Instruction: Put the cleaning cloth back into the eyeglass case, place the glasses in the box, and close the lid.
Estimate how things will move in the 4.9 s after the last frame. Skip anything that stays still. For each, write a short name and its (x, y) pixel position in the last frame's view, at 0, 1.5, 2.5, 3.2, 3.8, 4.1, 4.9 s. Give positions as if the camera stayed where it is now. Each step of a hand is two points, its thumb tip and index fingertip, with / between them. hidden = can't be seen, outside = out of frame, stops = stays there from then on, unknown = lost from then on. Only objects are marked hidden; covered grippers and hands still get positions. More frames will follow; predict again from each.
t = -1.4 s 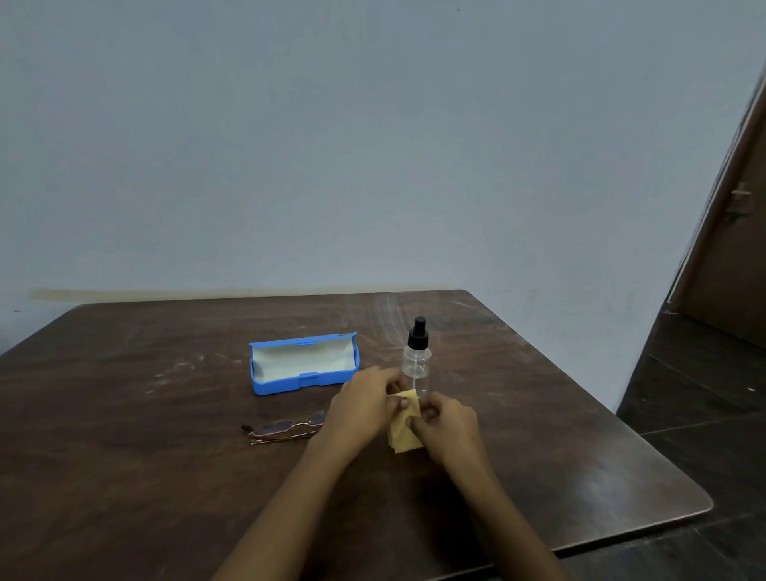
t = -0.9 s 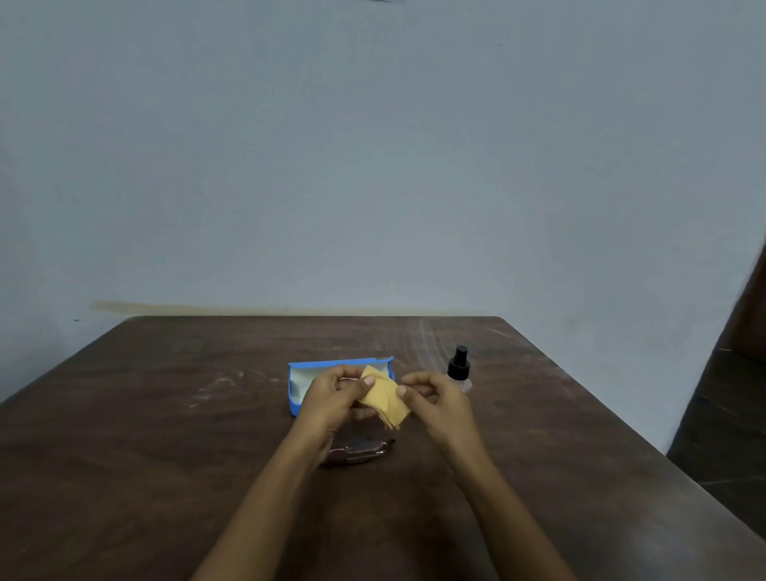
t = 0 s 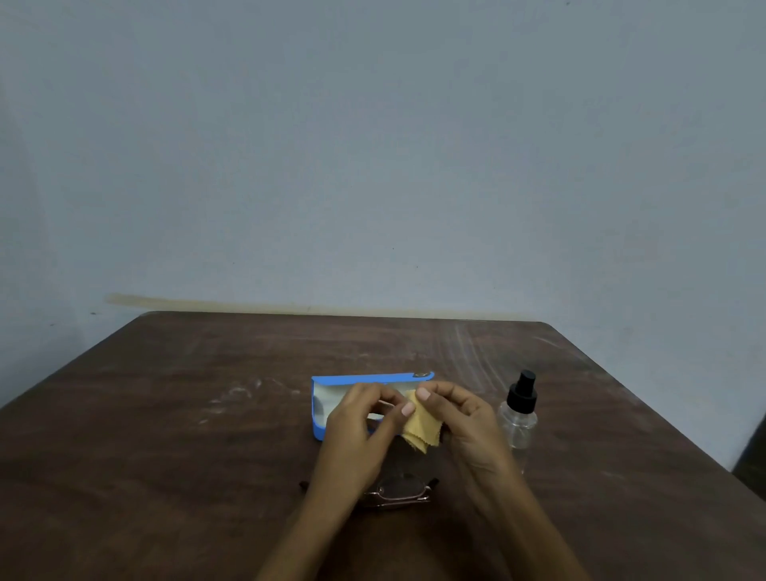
yellow cleaning cloth: (421, 423) (400, 418) (375, 407) (369, 407) (371, 407) stops
left hand: (410, 401)/(408, 406) (386, 403)/(411, 413) (317, 390)/(316, 387) (319, 391)/(326, 379) (331, 398)/(331, 380) (333, 399)/(335, 382) (333, 399)/(333, 387)
right hand: (417, 397)/(412, 394) (408, 407)/(405, 391) (426, 397)/(425, 392) (417, 396)/(410, 392) (411, 400)/(404, 402) (414, 398)/(405, 402) (414, 398)/(408, 409)

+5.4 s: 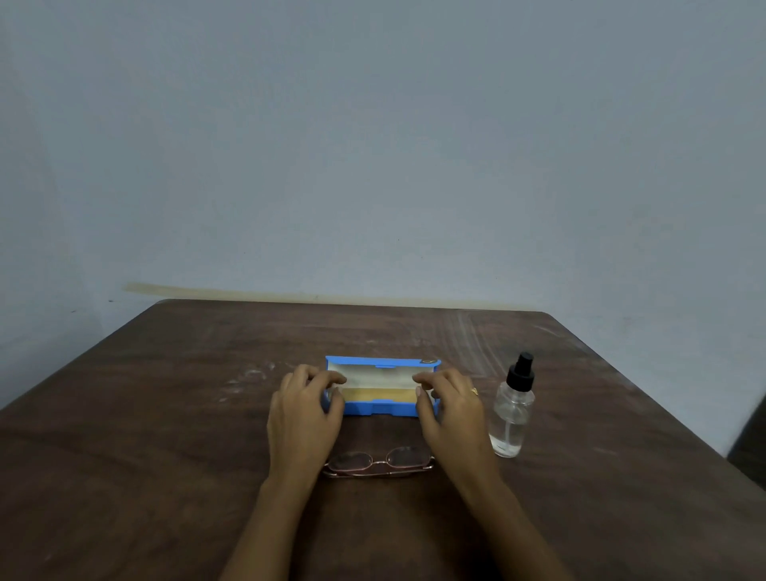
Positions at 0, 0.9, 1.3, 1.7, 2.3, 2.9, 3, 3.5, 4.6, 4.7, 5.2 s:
metal-framed eyeglasses: (378, 462) (380, 460) (380, 460) (389, 446) (391, 422) (389, 410) (388, 408) (398, 390) (376, 400) (377, 398) (370, 388)
left hand: (338, 388)/(343, 378) (336, 451)/(327, 426) (328, 470)/(330, 442) (340, 404)/(355, 393) (414, 347)/(410, 344) (405, 343)/(401, 344) (401, 339)/(398, 343) (362, 344)/(360, 354) (326, 389)/(326, 396) (324, 391)/(327, 392) (313, 383)/(322, 381)
right hand: (420, 385)/(413, 374) (429, 467)/(435, 445) (431, 456)/(437, 439) (437, 411)/(447, 394) (409, 361)/(432, 334) (405, 358)/(432, 320) (406, 359)/(426, 316) (449, 382)/(435, 366) (429, 404)/(418, 391) (427, 405)/(419, 390) (423, 401)/(411, 385)

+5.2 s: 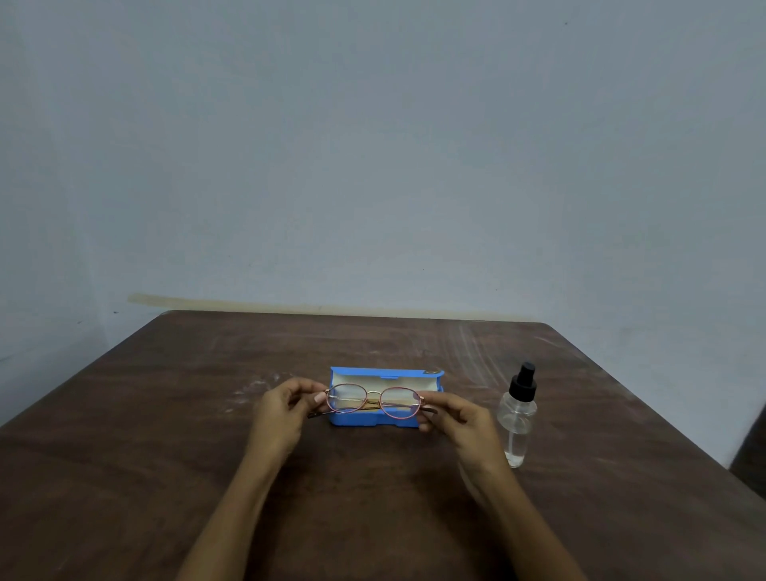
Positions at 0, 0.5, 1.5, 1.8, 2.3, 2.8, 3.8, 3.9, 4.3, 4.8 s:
metal-framed eyeglasses: (375, 399) (377, 395) (381, 396) stops
left hand: (319, 394)/(328, 392) (327, 388)/(332, 385) (339, 386)/(341, 384) (342, 385)/(344, 381) (341, 385)/(343, 383) (345, 382)/(347, 381) (339, 380)/(341, 376) (340, 382)/(341, 377) (348, 378)/(345, 380) (342, 379)/(341, 375)
right hand: (427, 411)/(416, 396) (428, 397)/(421, 392) (434, 393)/(422, 387) (443, 385)/(430, 374) (430, 386)/(423, 377) (425, 391)/(425, 375) (439, 396)/(430, 376) (439, 397)/(431, 377) (432, 395)/(426, 376) (431, 394)/(421, 377)

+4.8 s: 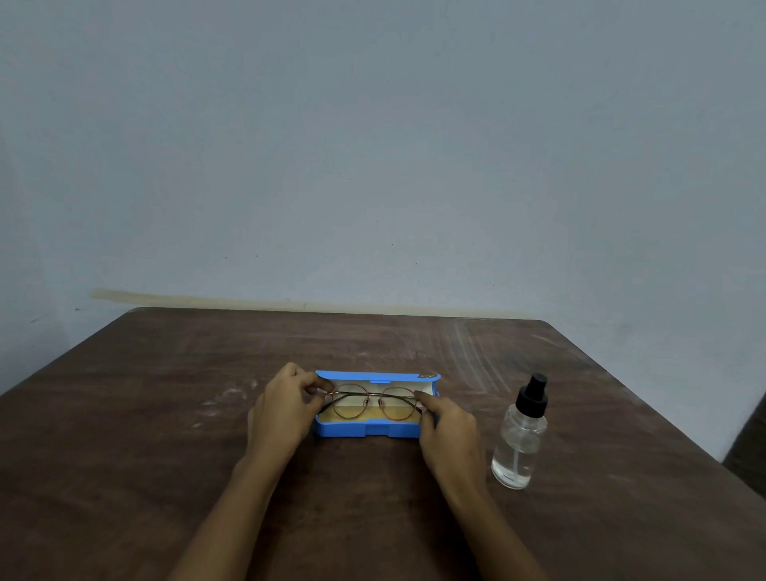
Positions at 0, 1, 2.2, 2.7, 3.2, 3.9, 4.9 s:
blue eyeglass case: (377, 406) (377, 406) (376, 411) (376, 414) (378, 414) (379, 414) (388, 450)
left hand: (327, 387)/(325, 382) (324, 389)/(327, 386) (322, 381)/(325, 374) (319, 402)/(325, 373) (341, 404)/(320, 377) (341, 406)/(326, 377) (343, 443)/(321, 405)
right hand: (426, 404)/(415, 385) (424, 405)/(412, 390) (430, 390)/(430, 383) (429, 410)/(433, 378) (426, 420)/(430, 386) (426, 419)/(432, 386) (449, 453)/(454, 418)

